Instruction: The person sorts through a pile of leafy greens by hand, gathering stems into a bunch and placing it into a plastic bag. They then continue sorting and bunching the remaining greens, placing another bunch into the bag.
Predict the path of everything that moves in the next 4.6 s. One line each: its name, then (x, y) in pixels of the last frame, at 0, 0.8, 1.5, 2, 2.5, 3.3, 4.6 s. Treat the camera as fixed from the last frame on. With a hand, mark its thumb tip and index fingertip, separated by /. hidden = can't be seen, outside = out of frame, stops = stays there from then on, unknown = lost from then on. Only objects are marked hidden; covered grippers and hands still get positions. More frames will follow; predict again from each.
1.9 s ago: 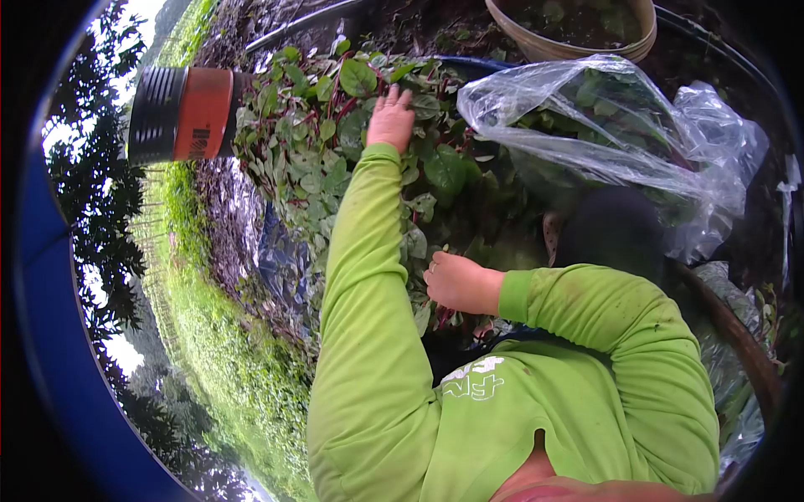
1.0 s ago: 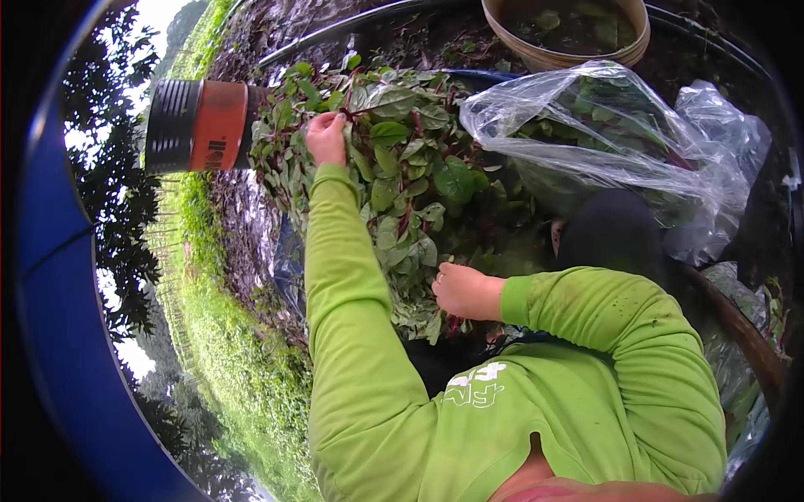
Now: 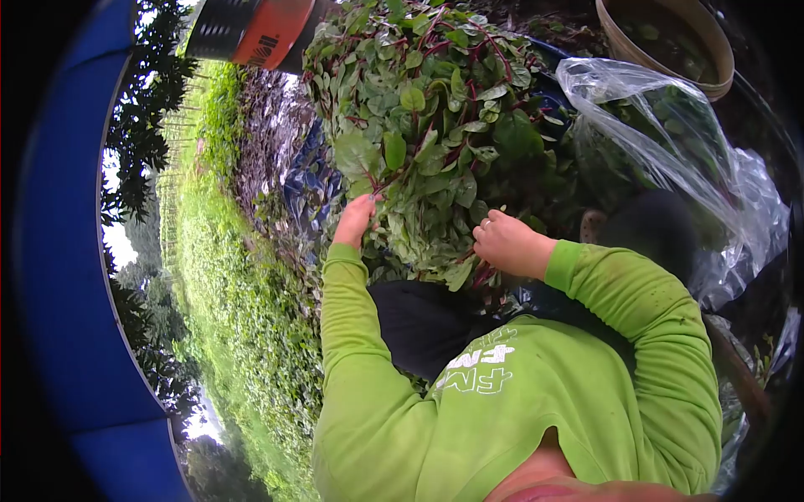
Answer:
bunch of red-stemmed leafy greens: (462, 257) (458, 259) (444, 253) (449, 256) (449, 255) (452, 254) (483, 284)
left hand: (372, 199)/(381, 198) (340, 234)/(320, 231) (345, 200)/(350, 188) (361, 228)/(367, 220) (378, 219)/(380, 208) (453, 222)/(452, 222) (515, 213)/(529, 201)
right hand: (492, 255)/(492, 249) (488, 249)/(489, 247) (474, 243)/(472, 239) (474, 234)/(477, 233) (476, 233)/(473, 229) (477, 240)/(473, 235) (501, 288)/(501, 282)

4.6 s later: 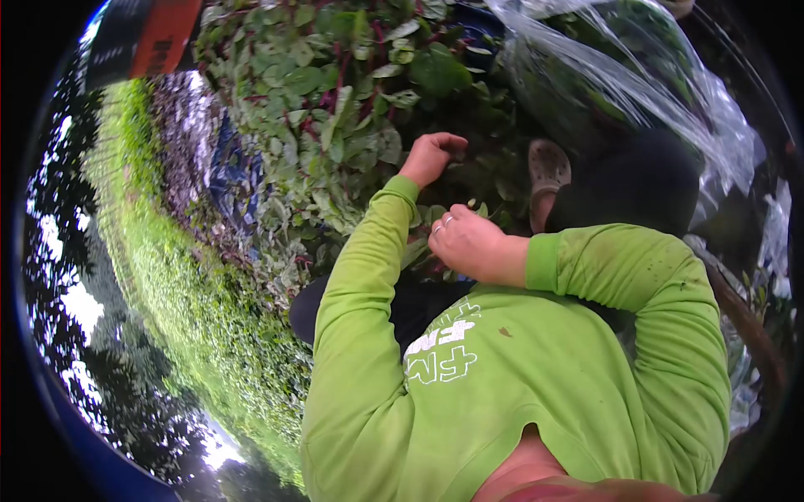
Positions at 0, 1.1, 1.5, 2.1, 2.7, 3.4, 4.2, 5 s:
bunch of red-stemmed leafy greens: (430, 248) (404, 224) (398, 225) (387, 219) (389, 225) (407, 222) (404, 219) (411, 223)
left hand: (451, 158)/(464, 142) (368, 179)/(365, 168) (308, 119)/(307, 103) (313, 142)/(312, 119) (338, 123)/(335, 113) (391, 90)/(381, 87) (296, 119)/(302, 99) (412, 189)/(421, 168)
right hand: (451, 249)/(451, 242) (426, 211)/(418, 195) (421, 203)/(408, 198) (413, 199)/(412, 192) (419, 205)/(416, 202) (429, 207)/(421, 198) (434, 204)/(428, 197) (433, 200)/(421, 194)

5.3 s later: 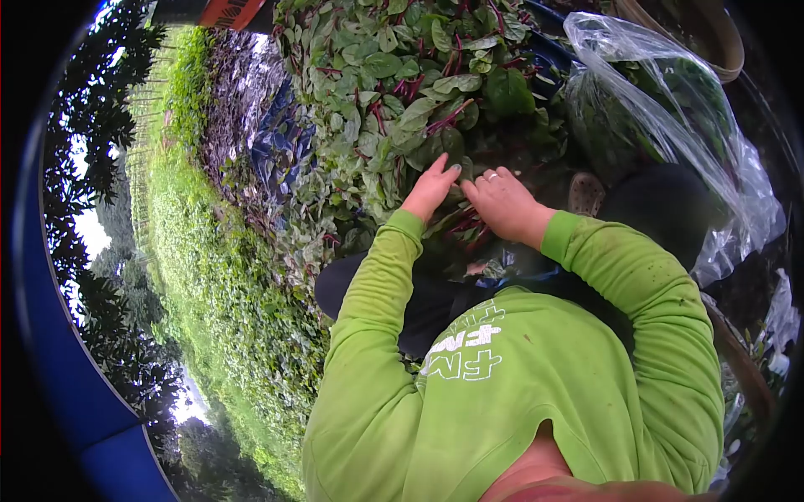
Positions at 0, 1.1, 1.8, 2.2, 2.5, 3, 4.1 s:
bunch of red-stemmed leafy greens: (455, 220) (458, 223) (445, 223) (443, 219) (436, 220) (433, 220) (453, 217)
left hand: (455, 169)/(448, 152) (471, 167)/(461, 163) (442, 194)/(452, 185) (427, 120)/(425, 107) (370, 132)/(376, 121) (404, 125)/(397, 116) (457, 89)/(450, 87)
right hand: (480, 205)/(476, 194) (490, 206)/(484, 198) (474, 208)/(472, 201) (475, 214)/(467, 205) (476, 213)/(468, 205) (472, 212)/(461, 202) (481, 210)/(476, 199)

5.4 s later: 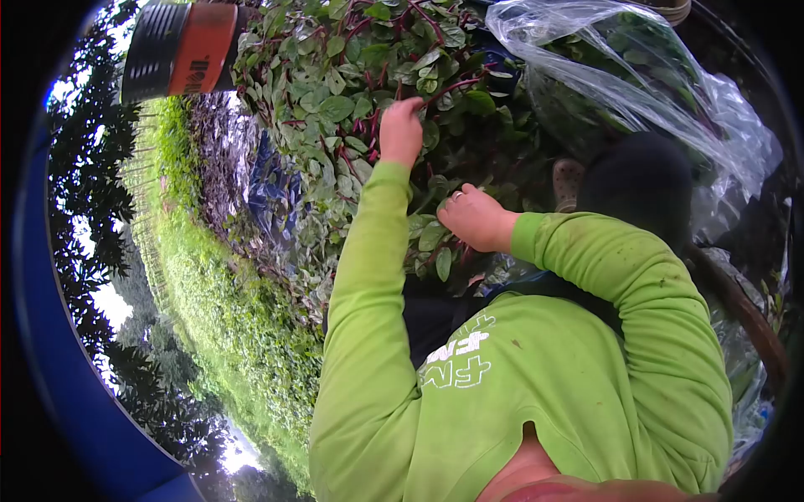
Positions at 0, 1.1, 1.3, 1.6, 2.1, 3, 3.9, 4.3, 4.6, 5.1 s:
bunch of red-stemmed leafy greens: (437, 238) (421, 244) (415, 232) (344, 116) outside (615, 71) (598, 42) (622, 44) (648, 70) (648, 70)
clear plastic bag: (631, 94) (631, 94) (631, 94) (631, 94) (637, 114) (640, 124) (644, 108) (636, 96) stops
bunch of red-stemmed leafy greens: hidden hidden hidden hidden hidden hidden hidden hidden (525, 131) (447, 225)
left hand: (417, 111)/(419, 103) (328, 218)/(316, 199) (345, 228)/(327, 213) (486, 228)/(481, 225) (538, 30)/(528, 19) (525, 54)/(531, 18) (535, 19)/outside (474, 50)/(475, 33) (516, 141)/(522, 134) (459, 234)/(456, 217)
right hand: (467, 228)/(457, 218) (464, 233)/(456, 222) (466, 225)/(455, 214) (461, 136)/(452, 80) outside (701, 181)/(706, 144) (662, 128)/(648, 59) (664, 137)/(652, 61) (560, 156)/(536, 128) (454, 224)/(463, 222)

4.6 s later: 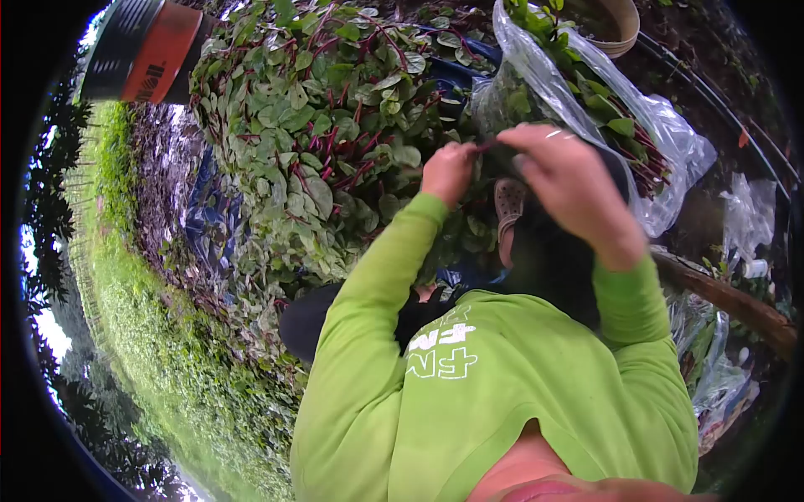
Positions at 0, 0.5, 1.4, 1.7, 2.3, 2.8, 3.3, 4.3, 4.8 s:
bunch of red-stemmed leafy greens: (477, 151) (407, 237) (399, 227) (406, 239) (402, 249) (394, 246) (401, 247) (395, 248) (393, 251)
left hand: (469, 159)/(475, 153) (419, 245)/(414, 230) (334, 171)/(300, 145) (360, 152)/(328, 124) (325, 177)/(319, 169) (295, 170)/(288, 151) (356, 158)/(349, 148) (372, 222)/(384, 218) (377, 237)/(372, 220)
right hand: (529, 161)/(510, 137) (416, 235)/(422, 234) (424, 232)/(429, 227) (425, 240)/(431, 234) (419, 239)/(418, 230) (415, 245)/(414, 229) (422, 246)/(421, 236) (408, 225)/(403, 221) (410, 226)/(403, 223)

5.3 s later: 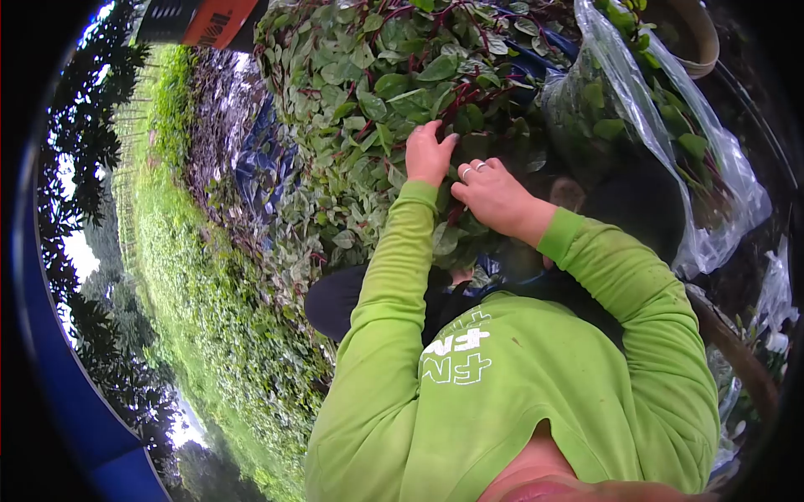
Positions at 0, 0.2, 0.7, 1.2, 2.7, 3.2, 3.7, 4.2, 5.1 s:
bunch of red-stemmed leafy greens: (452, 223) (453, 214) (440, 224) (442, 230) (447, 223) (457, 242) (452, 240) (456, 244) (443, 262)
left hand: (450, 136)/(437, 125) (443, 139)/(436, 130) (430, 195)/(442, 178) (431, 123)/(428, 113) (410, 220)/(419, 201) (440, 158)/(441, 149) (443, 217)/(445, 206) (438, 160)/(438, 153) (442, 197)/(448, 187)
right hand: (468, 200)/(466, 193) (464, 185)/(461, 178) (470, 195)/(457, 188) (466, 199)/(462, 194) (490, 204)/(480, 197) (488, 221)/(483, 213) (471, 211)/(470, 205) (484, 222)/(481, 216) (468, 245)/(464, 239)

